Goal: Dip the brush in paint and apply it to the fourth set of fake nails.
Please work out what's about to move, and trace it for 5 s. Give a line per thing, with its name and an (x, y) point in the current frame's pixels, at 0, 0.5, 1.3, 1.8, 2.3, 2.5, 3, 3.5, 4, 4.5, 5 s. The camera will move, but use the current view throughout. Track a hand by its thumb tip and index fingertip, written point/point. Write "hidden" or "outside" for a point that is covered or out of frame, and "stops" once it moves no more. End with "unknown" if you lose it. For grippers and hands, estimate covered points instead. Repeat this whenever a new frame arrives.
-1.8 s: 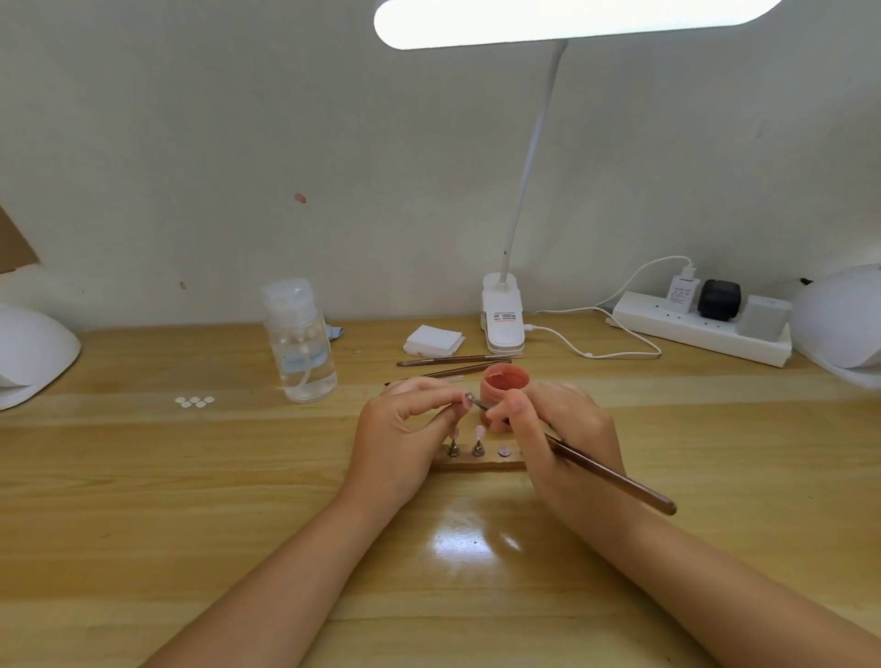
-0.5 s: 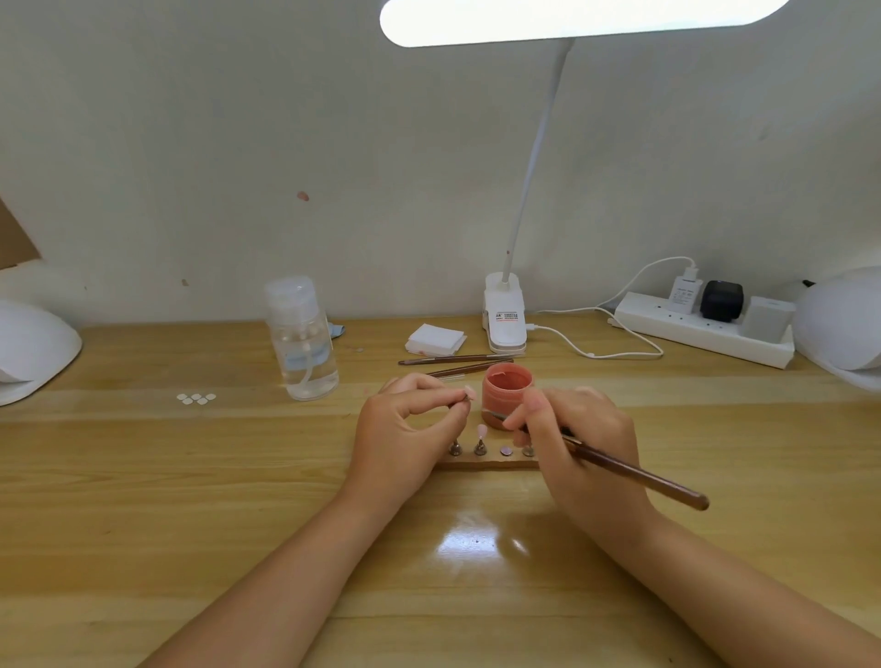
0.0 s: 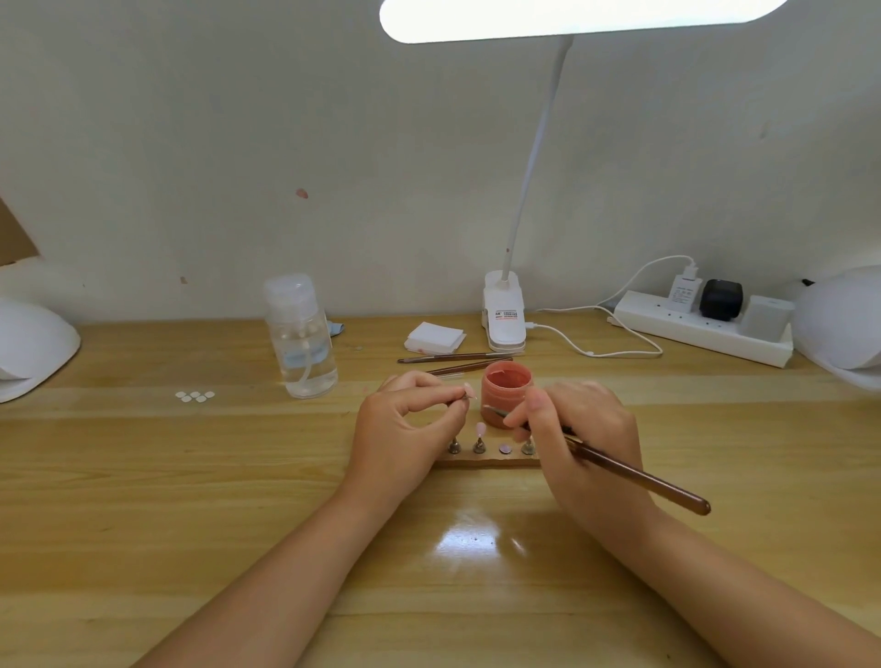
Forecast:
brown-handled nail brush: (595, 456) (580, 452) (577, 446) (570, 449) (594, 447) (605, 446) (574, 461) (581, 466) (582, 465) (578, 466) (572, 454)
right hand: (536, 382)/(510, 420) (525, 379)/(499, 415) (526, 374)/(493, 401) (520, 381)/(489, 409) (534, 381)/(502, 425) (555, 380)/(511, 424) (517, 390)/(490, 417) (521, 388)/(493, 426) (527, 387)/(490, 429) (524, 391)/(488, 432) (519, 387)/(490, 403)

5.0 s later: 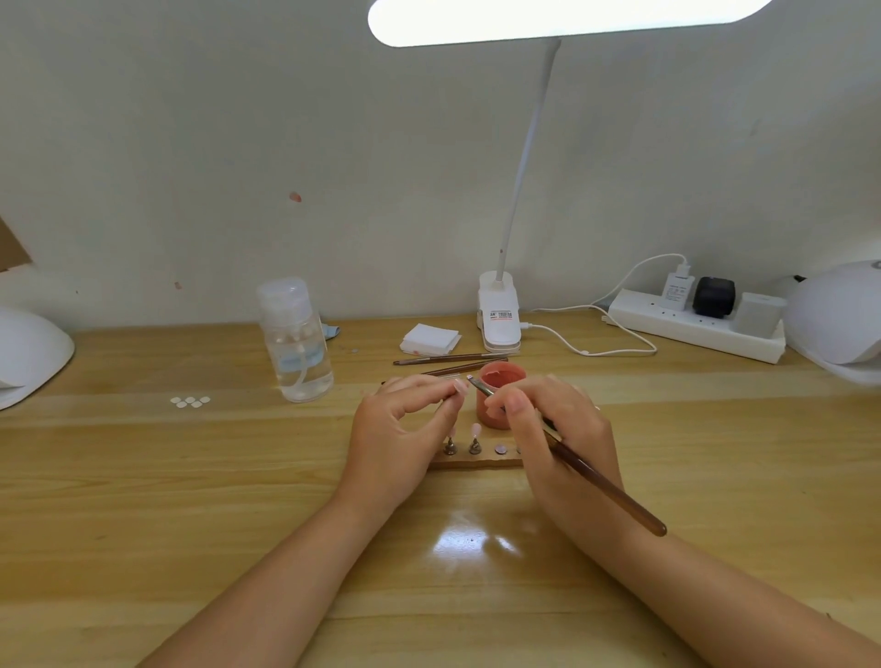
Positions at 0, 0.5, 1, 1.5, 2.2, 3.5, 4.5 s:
brown-handled nail brush: (566, 453) (592, 461) (578, 453) (599, 431) (537, 325) (590, 317) (566, 445)
right hand: (512, 387)/(484, 403) (526, 389)/(497, 432) (522, 381)/(489, 413) (520, 360)/(507, 395) (488, 321)/(515, 348) (555, 307)/(566, 331) (513, 374)/(492, 410)

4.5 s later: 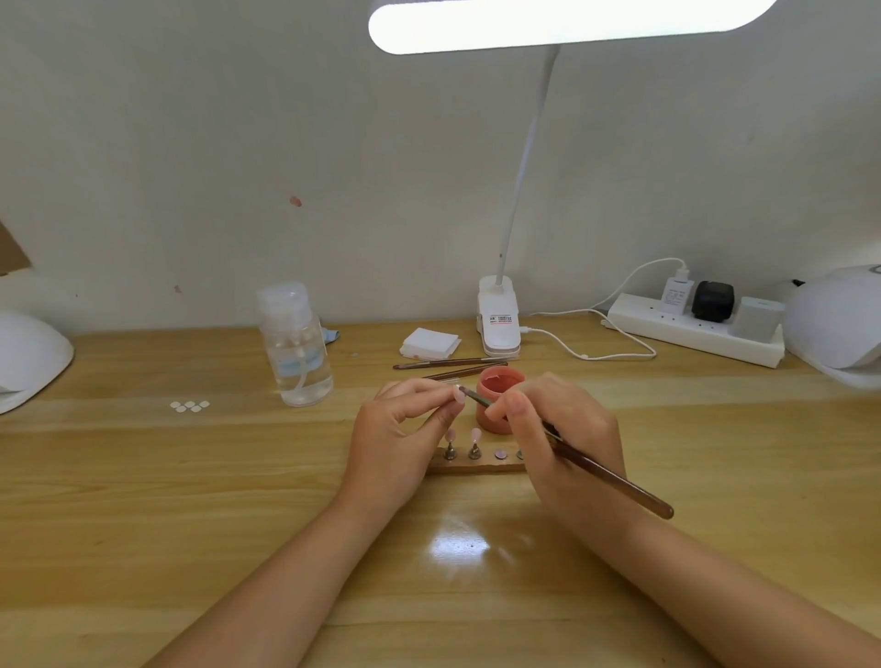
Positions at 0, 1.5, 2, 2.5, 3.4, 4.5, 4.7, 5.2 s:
brown-handled nail brush: (566, 450) (595, 442) (599, 442) (585, 434) (568, 439) (593, 442) (569, 440) (573, 436)
right hand: (513, 380)/(491, 416) (539, 380)/(501, 431) (545, 377)/(504, 426) (543, 369)/(500, 414) (516, 374)/(489, 401) (541, 374)/(513, 425) (518, 371)/(492, 403) (526, 372)/(493, 409)

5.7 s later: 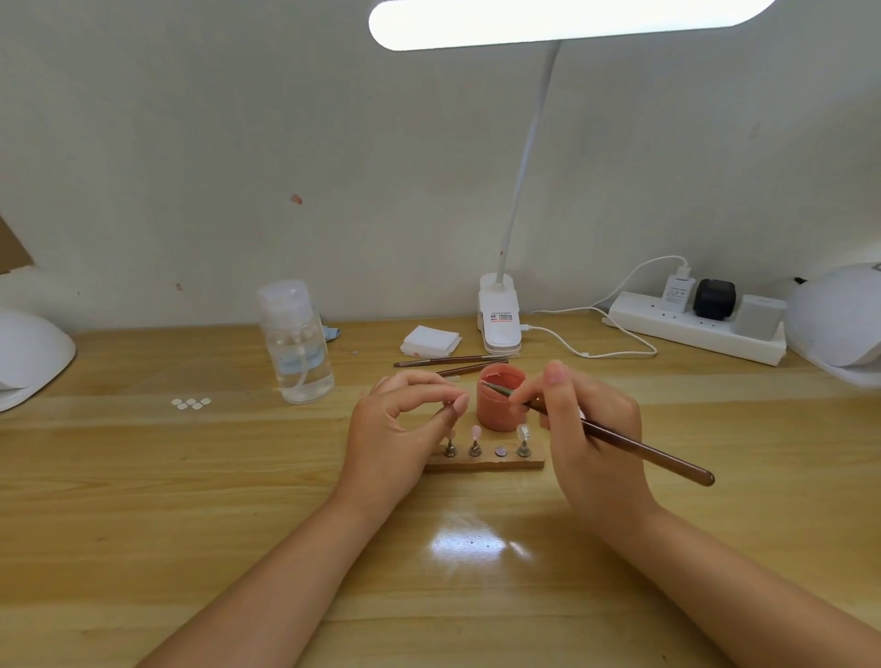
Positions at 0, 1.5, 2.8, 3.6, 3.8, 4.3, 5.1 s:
brown-handled nail brush: (596, 431) (617, 383) (579, 319) (617, 345) (594, 415) (589, 449) (621, 435)
right hand: (555, 365)/(509, 404) (539, 340)/(533, 359) (525, 307)/(556, 339) (555, 305)/(556, 339) (504, 367)/(510, 384) (520, 387)/(502, 431) (565, 367)/(525, 415)

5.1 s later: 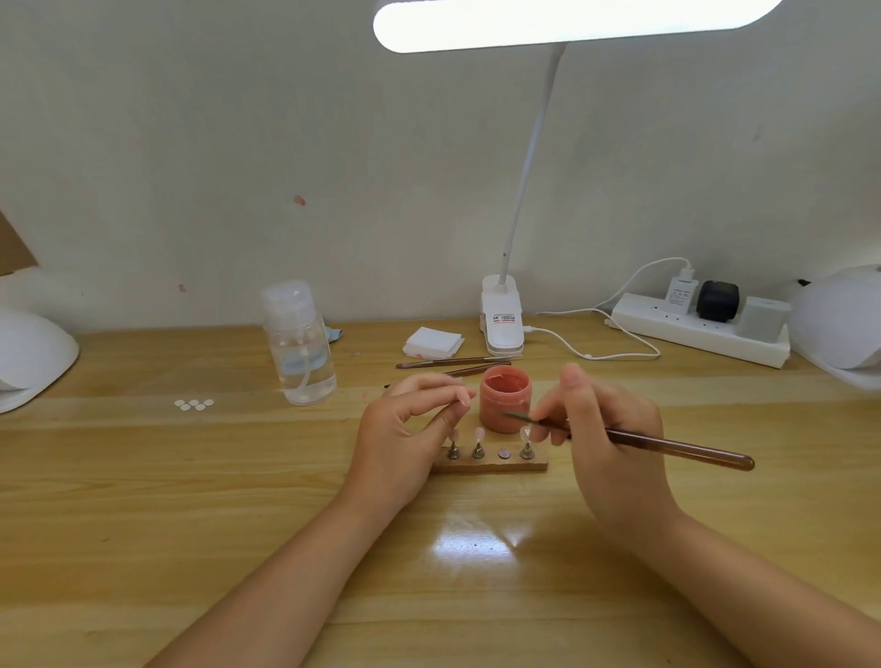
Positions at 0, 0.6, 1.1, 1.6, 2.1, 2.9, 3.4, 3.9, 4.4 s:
brown-handled nail brush: (626, 438) (658, 410) (658, 409) (655, 411) (611, 461) (581, 483) (594, 483) (577, 474) (582, 479)
pink fake nail on a metal stand: (463, 397) (488, 399) (510, 431) (508, 438) stops
left hand: (469, 402)/(480, 383) (494, 403)/(491, 388) (515, 430)/(505, 389) (529, 447)/(510, 392) (473, 462)/(480, 410) stops
right hand: (569, 369)/(530, 418) (630, 348)/(585, 386) (629, 350)/(586, 388) (623, 351)/(583, 390) (556, 398)/(523, 446) (521, 412)/(518, 462) (540, 407)/(533, 464) (531, 407)/(518, 450) (526, 410)/(525, 461)

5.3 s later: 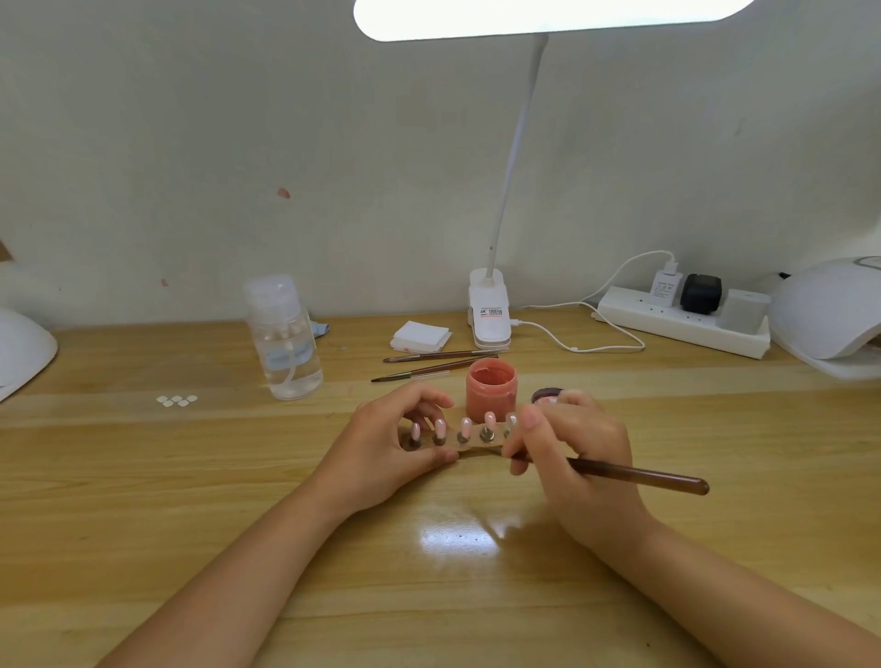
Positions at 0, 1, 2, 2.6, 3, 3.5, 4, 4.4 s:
brown-handled nail brush: (593, 467) (569, 424) (551, 435) (549, 439) (549, 437) (575, 316) (512, 325) (561, 306)
clear fake nail on a metal stand: (511, 426) (513, 429) (502, 425) (487, 413) (475, 402) (431, 381) (438, 386) (445, 393)
left hand: (458, 453)/(459, 404) (459, 455)/(454, 406) (466, 459)/(467, 396) (482, 429)/(496, 409) (487, 416)/(491, 388) (438, 388)/(452, 373) (445, 397)/(455, 387) (451, 405)/(460, 393)
right hand: (524, 401)/(509, 460) (499, 445)/(528, 399) (493, 426)/(511, 398) (480, 420)/(507, 399) (482, 417)/(499, 391) (528, 284)/(516, 330) (460, 322)/(491, 342) (525, 271)/(546, 318)

